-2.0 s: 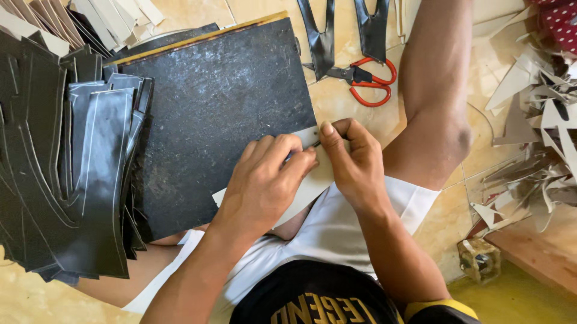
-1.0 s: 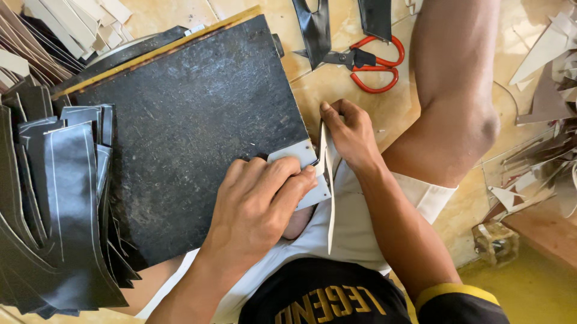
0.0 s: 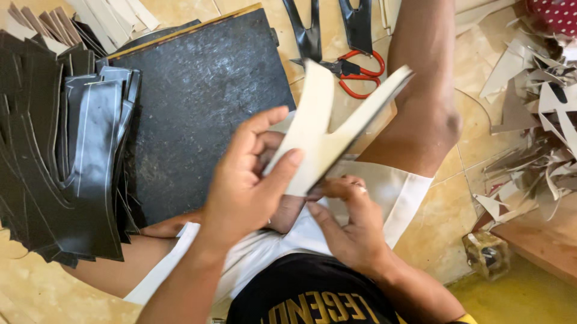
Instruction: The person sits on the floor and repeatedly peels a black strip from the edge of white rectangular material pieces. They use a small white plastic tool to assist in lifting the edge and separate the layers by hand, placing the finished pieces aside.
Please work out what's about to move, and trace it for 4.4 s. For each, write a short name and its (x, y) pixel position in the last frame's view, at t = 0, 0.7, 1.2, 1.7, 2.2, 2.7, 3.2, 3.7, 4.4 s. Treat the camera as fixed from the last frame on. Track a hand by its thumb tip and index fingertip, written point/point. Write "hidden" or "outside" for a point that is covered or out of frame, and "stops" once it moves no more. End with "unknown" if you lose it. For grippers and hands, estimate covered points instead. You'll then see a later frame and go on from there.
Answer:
Y-shaped black and white leather piece: (317, 148) (208, 162) (208, 166) (227, 169) (244, 143) (261, 136) (276, 131) (277, 129) (289, 137)
left hand: (297, 154)/(284, 113) (288, 167)/(286, 142) (281, 170)/(288, 150) (289, 162)/(294, 140) (292, 157)/(295, 145) (286, 157)/(292, 147) (297, 153)/(298, 144) (304, 167)/(296, 150) (317, 157)/(307, 143)
right hand: (319, 195)/(328, 183) (312, 145)/(298, 133) (331, 150)/(302, 138) (312, 121)/(312, 135) (314, 117)/(315, 134) (314, 110)/(313, 125) (341, 96)/(333, 112) (338, 116)/(330, 129) (327, 117)/(323, 130)

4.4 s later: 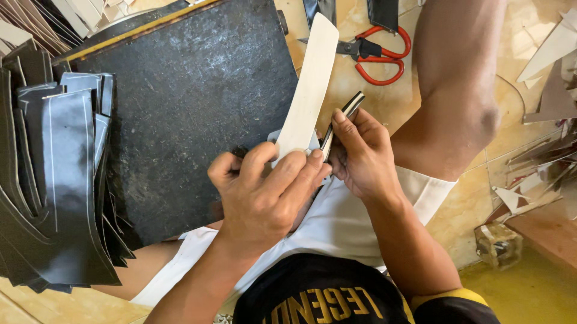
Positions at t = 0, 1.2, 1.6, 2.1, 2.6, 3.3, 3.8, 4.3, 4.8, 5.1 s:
Y-shaped black and white leather piece: (294, 140) (308, 167) (307, 172) (317, 162) (306, 139) (335, 127) (335, 116) (327, 97) (324, 88) (383, 60)
left hand: (326, 170)/(316, 155) (306, 176)/(299, 143) (298, 164)/(301, 146) (284, 173)/(289, 151) (273, 182)/(275, 164) (300, 173)/(309, 151) (297, 185)/(301, 164) (306, 183)/(307, 162) (316, 177)/(319, 160) (324, 182)/(328, 163)
right hand: (340, 113)/(333, 128) (324, 159)/(317, 141) (344, 169)/(317, 153) (328, 144)/(332, 119) (313, 171)/(295, 153) (346, 139)/(336, 127) (329, 129)/(325, 127) (322, 106)/(320, 107) (319, 97)/(316, 95) (379, 67)/(373, 61)

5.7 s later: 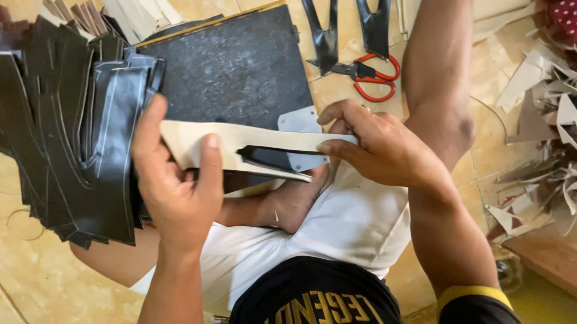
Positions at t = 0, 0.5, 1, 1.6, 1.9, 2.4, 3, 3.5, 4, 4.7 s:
Y-shaped black and white leather piece: (230, 146) (185, 173) (192, 162) (219, 167) (220, 160) (296, 168) (310, 161) (329, 145) (343, 129) (416, 8)
left hand: (217, 137)/(163, 103) (289, 156)/(283, 131) (286, 156)/(292, 137) (309, 149)/(305, 130) (309, 150)/(302, 136) (312, 148)/(303, 139) (314, 145)/(307, 137) (318, 143)/(309, 136) (318, 154)/(322, 131) (300, 139)/(301, 127)
right hand: (322, 146)/(327, 121) (310, 138)/(306, 124) (326, 139)/(313, 132) (329, 116)/(327, 126) (329, 113)/(327, 126) (328, 103)/(327, 117) (328, 96)/(327, 107) (337, 93)/(343, 104) (390, 70)/(379, 80) outside

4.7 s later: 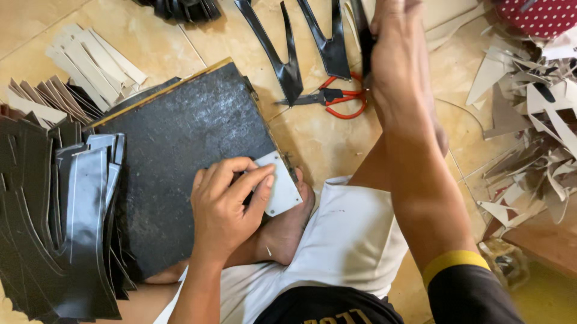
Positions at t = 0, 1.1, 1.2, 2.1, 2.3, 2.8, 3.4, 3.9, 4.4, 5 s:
Y-shaped black and white leather piece: (362, 40) (316, 64) stops
Y-shaped black and white leather piece: (74, 268) (74, 268) (74, 268) (251, 196) (258, 195) (267, 201) (286, 199) (303, 198) (305, 191) (302, 188)
left hand: (270, 180)/(269, 169) (121, 249)/(34, 258) (124, 255)/(46, 258) (280, 258)/(273, 243) (264, 190)/(254, 165) (260, 198)/(261, 182) (272, 192)/(271, 179) (272, 194)/(270, 180) (278, 189)/(271, 178) (286, 191)/(282, 176)
right hand: outside/(380, 12) (338, 137)/(347, 118) (343, 154)/(348, 137) (290, 193)/(292, 162) (290, 178)/(285, 162) (286, 179)/(277, 173) (292, 154)/(296, 156) (296, 147)/(298, 153) (293, 141)/(298, 147) (296, 135)/(302, 140)

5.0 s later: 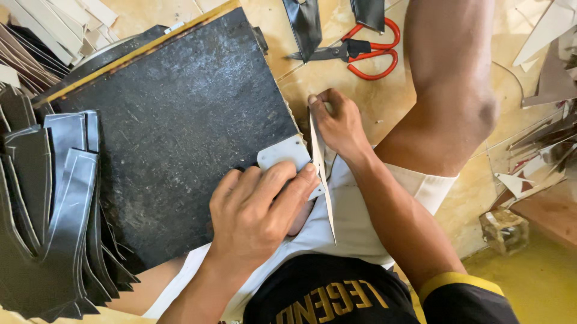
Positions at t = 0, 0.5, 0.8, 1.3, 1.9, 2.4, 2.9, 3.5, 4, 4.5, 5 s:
Y-shaped black and white leather piece: (320, 167) (431, 107) (434, 165) (217, 184) (195, 202) (220, 209) (253, 167) (275, 158) (293, 159) (306, 170) (307, 176)
left hand: (312, 184)/(309, 167) (317, 193)/(317, 165) (365, 235)/(350, 165) (194, 206)/(197, 182) (271, 211)/(277, 188) (294, 195)/(298, 172) (290, 191)/(289, 183) (309, 186)/(296, 175) (325, 180)/(319, 165) (297, 196)/(279, 169) (300, 197)/(284, 168)
right hand: (313, 98)/(318, 103) (493, 62)/(479, 73) (442, 236)/(476, 232) (324, 180)/(313, 164) (325, 178)/(297, 174) (314, 148)/(317, 154) (322, 127)/(322, 142) (319, 110)/(320, 124) (340, 82)/(338, 97) (315, 145)/(341, 117) (339, 181)/(304, 168)

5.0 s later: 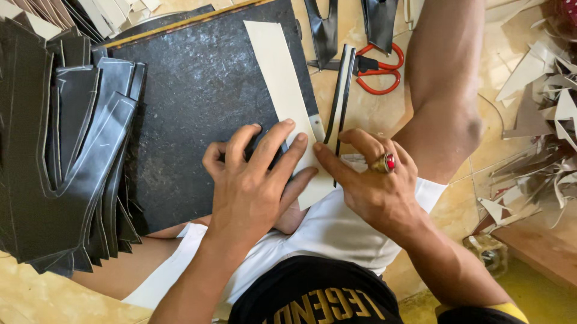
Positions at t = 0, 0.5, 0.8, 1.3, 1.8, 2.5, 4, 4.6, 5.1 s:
Y-shaped black and white leather piece: (316, 160) (331, 154) (320, 137) (330, 148) (338, 129) (336, 107) (203, 184) (191, 193) (208, 208)
left hand: (311, 172)/(300, 141) (305, 168)/(298, 146) (294, 174)/(299, 150) (287, 182)/(297, 162) (309, 172)/(316, 150) (303, 184)/(311, 160) (186, 171)/(157, 151) (290, 179)/(292, 156) (306, 166)/(309, 146)
right hand: (345, 165)/(316, 146) (340, 143)/(335, 129) (330, 157)/(308, 138) (363, 175)/(324, 161) (332, 142)/(328, 136) (330, 116)/(325, 121) (316, 145)/(320, 134) (328, 147)/(315, 143) (339, 132)/(332, 128)

